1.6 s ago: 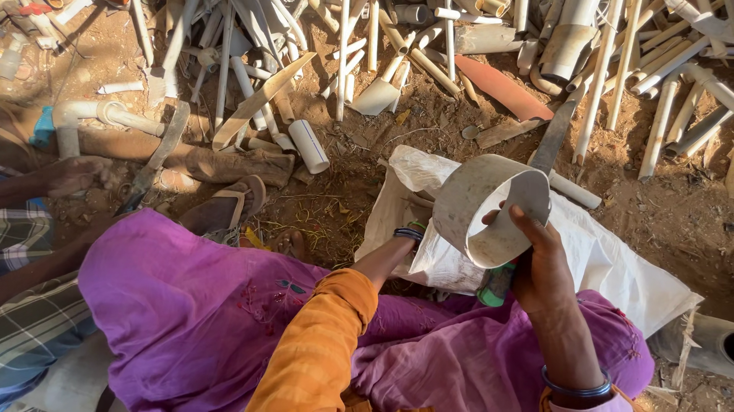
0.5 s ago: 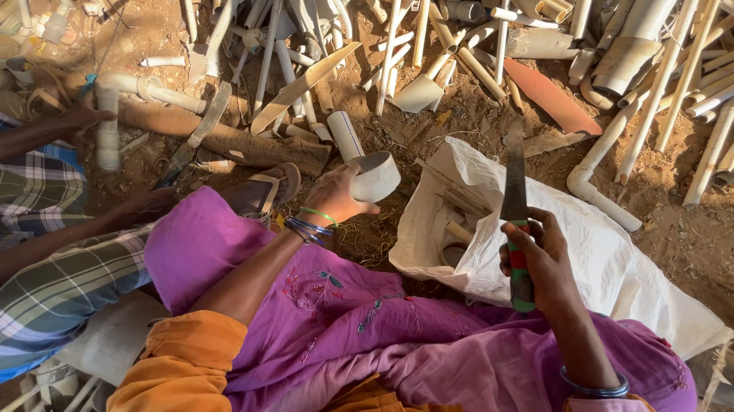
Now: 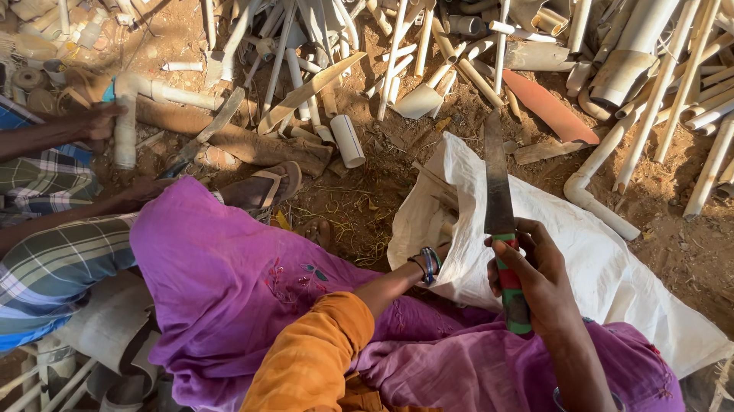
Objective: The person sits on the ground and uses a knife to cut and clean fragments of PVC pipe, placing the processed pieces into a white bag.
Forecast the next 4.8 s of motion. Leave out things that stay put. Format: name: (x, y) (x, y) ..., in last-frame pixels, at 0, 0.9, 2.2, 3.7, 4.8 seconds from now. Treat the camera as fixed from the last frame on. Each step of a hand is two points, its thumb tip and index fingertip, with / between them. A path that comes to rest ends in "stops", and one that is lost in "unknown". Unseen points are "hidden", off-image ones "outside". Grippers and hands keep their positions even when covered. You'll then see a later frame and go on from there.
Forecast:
knife with green and red handle: (501, 223) (502, 239) (538, 227) hidden (599, 195)
small PVC fitting with narrow pipe stub: (304, 136) (304, 136) (304, 136) (302, 115) (398, 179)
white woven sack: (556, 257) (515, 231) (563, 268) (521, 243) (521, 243)
left hand: (448, 266)/(453, 253) (346, 154)/(358, 162) (450, 266)/(449, 237) (344, 136)/(318, 116) (370, 203)/(392, 173)
right hand: (498, 244)/(499, 228) (502, 244)/(500, 241) (513, 269)/(542, 253) (603, 223)/(617, 214) (586, 248)/(593, 225)

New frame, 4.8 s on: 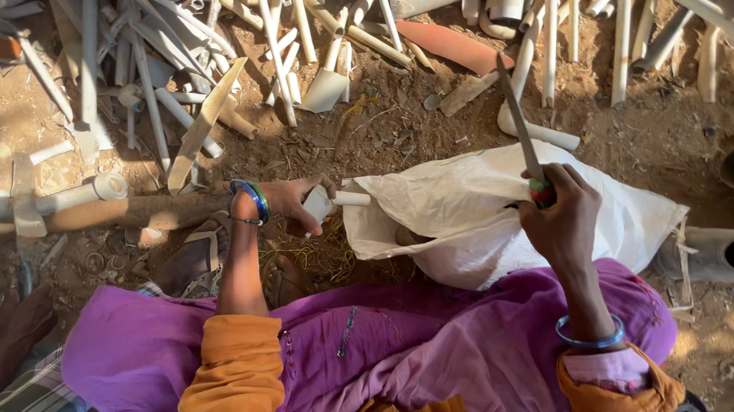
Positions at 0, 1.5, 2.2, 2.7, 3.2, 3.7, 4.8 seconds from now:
knife with green and red handle: (525, 143) (571, 144) (512, 161) (519, 161) (501, 154) (498, 168) (487, 185)
left hand: (315, 234)/(326, 189) (279, 214)/(277, 204) (346, 265)/(356, 242) (348, 248)/(352, 229) (316, 271)/(315, 255) (322, 276)/(323, 253) (302, 244)/(304, 224)
right hand: (533, 199)/(531, 175) (544, 189)/(536, 176) (498, 182)/(485, 174) (505, 186)/(496, 178) (491, 179)/(496, 172) (486, 190)/(481, 177) (480, 200)/(471, 194)

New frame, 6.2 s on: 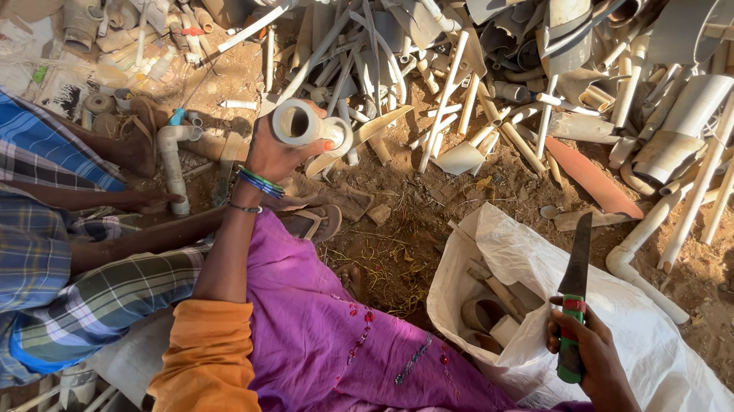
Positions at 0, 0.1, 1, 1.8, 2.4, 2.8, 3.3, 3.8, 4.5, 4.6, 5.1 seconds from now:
knife with green and red handle: (573, 292) (570, 290) (541, 286) (634, 304) (613, 312) (612, 318) (573, 321) (574, 318) (566, 319) stops
white pipe with threaded collar: (310, 128) (334, 129) (432, 234) (476, 283) (475, 300) stops
white woven sack: (550, 315) (550, 315) (550, 315) (550, 315) (569, 331) (563, 321) (544, 310) stops
left hand: (329, 148)/(318, 116) (347, 150)/(331, 113) (438, 258)/(447, 234) (462, 254)/(460, 266) (465, 309)/(460, 292) (445, 337)/(453, 322) (412, 266)/(411, 246) (426, 289)/(430, 267) (428, 292)/(430, 273) stops
right hand: (557, 312)/(552, 301) (554, 310)/(549, 298) (527, 319)/(520, 308) (605, 322)/(590, 314) (591, 330)/(580, 323) (587, 334)/(581, 322) (558, 339)/(564, 336) (569, 334)/(565, 334) (564, 333)/(559, 331) stops

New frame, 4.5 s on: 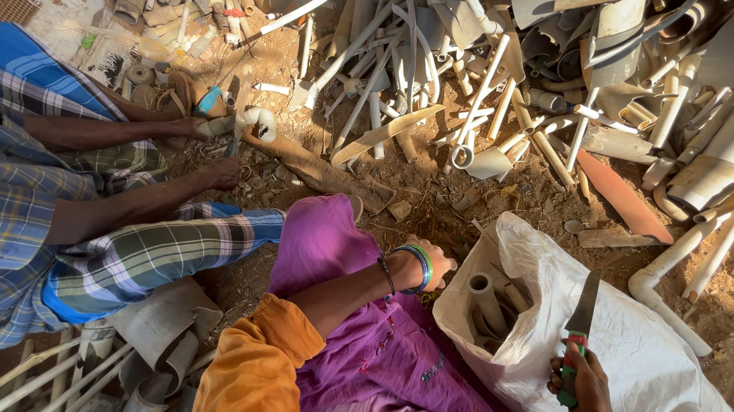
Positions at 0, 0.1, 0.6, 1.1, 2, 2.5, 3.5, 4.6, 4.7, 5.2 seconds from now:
knife with green and red handle: (578, 332) (577, 331) (576, 332) (572, 330) (568, 330) (567, 333) (561, 327) (559, 327) stops
right hand: (574, 345)/(568, 344) (573, 346)/(566, 343) (575, 345)/(564, 344) (571, 343)/(559, 342) (560, 344)/(556, 346) (554, 348)/(554, 349) (564, 345)/(552, 345) (545, 351)/(560, 350) stops

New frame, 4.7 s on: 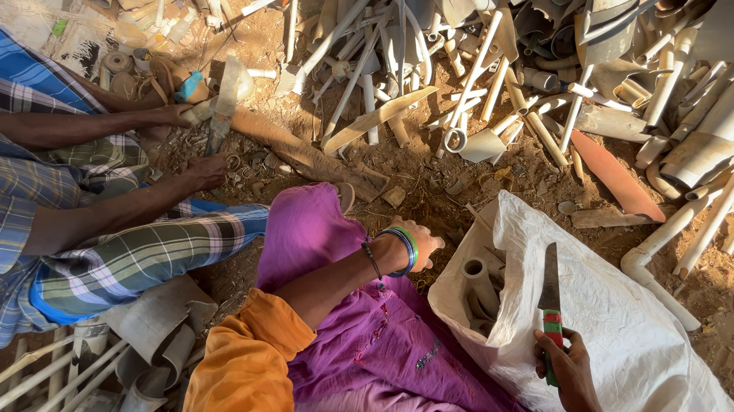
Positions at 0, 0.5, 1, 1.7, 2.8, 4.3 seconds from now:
knife with green and red handle: (550, 310) (546, 308) (565, 298) (713, 297) outside (603, 182)
left hand: (430, 267)/(437, 245) (426, 267)/(435, 244) (429, 271)/(437, 248) (429, 266)/(435, 248) (357, 221)/(342, 179) (361, 228)/(348, 183)
right hand: (538, 332)/(553, 333) (540, 333)/(553, 329) (568, 323)/(564, 324) (632, 320)/(653, 313) (724, 244)/(718, 244) (564, 196)/(565, 208)

